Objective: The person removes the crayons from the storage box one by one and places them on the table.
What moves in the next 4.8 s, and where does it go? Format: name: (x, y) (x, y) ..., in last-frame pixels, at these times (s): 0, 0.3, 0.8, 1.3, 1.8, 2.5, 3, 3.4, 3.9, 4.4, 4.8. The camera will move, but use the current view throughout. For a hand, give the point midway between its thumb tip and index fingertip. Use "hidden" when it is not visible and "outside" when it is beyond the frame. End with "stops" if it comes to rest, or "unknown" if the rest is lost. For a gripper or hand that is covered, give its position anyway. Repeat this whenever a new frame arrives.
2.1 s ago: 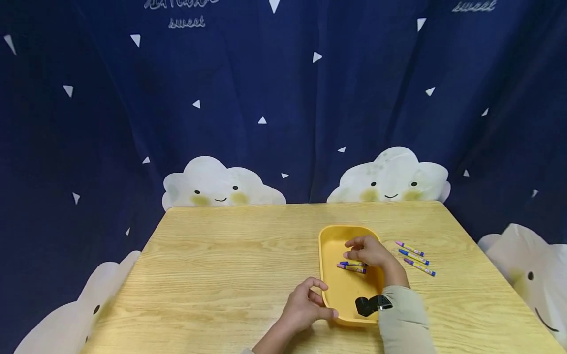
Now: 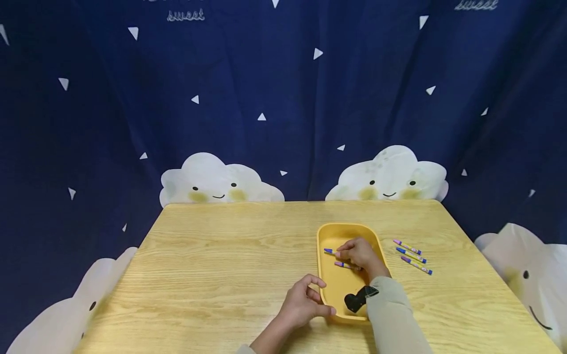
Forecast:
blue crayon: (338, 254) (342, 247) (350, 241) (365, 244) (388, 248) (412, 261) (421, 271) (423, 276) stops
right hand: (340, 253) (344, 248) (352, 240) (369, 243) (391, 247) (416, 262) (424, 270) (425, 273) (424, 274) (429, 269) (416, 253)

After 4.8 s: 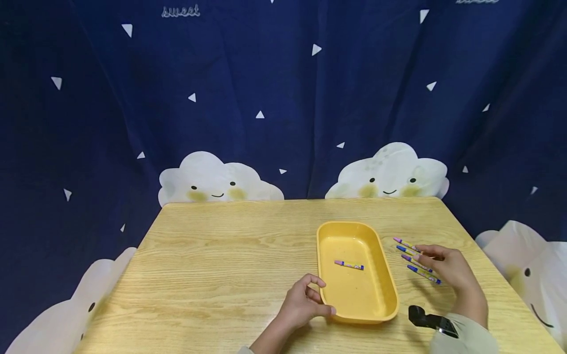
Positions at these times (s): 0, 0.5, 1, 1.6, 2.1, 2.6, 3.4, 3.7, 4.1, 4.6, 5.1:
pink crayon: (349, 265) (349, 265) (349, 265) (343, 264) (342, 264) (342, 265) (345, 250) (351, 247) (369, 253) (398, 263) (418, 272)
right hand: (416, 252) (372, 242) (344, 252) (341, 256) (343, 263) (343, 264) (346, 250) (353, 246) (371, 252) (400, 262) (423, 272)

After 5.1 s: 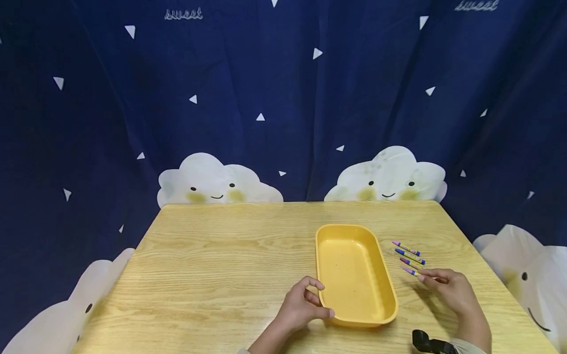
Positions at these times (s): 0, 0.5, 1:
pink crayon: (416, 274) (431, 286) (431, 291)
right hand: (421, 274) (434, 285) (433, 289)

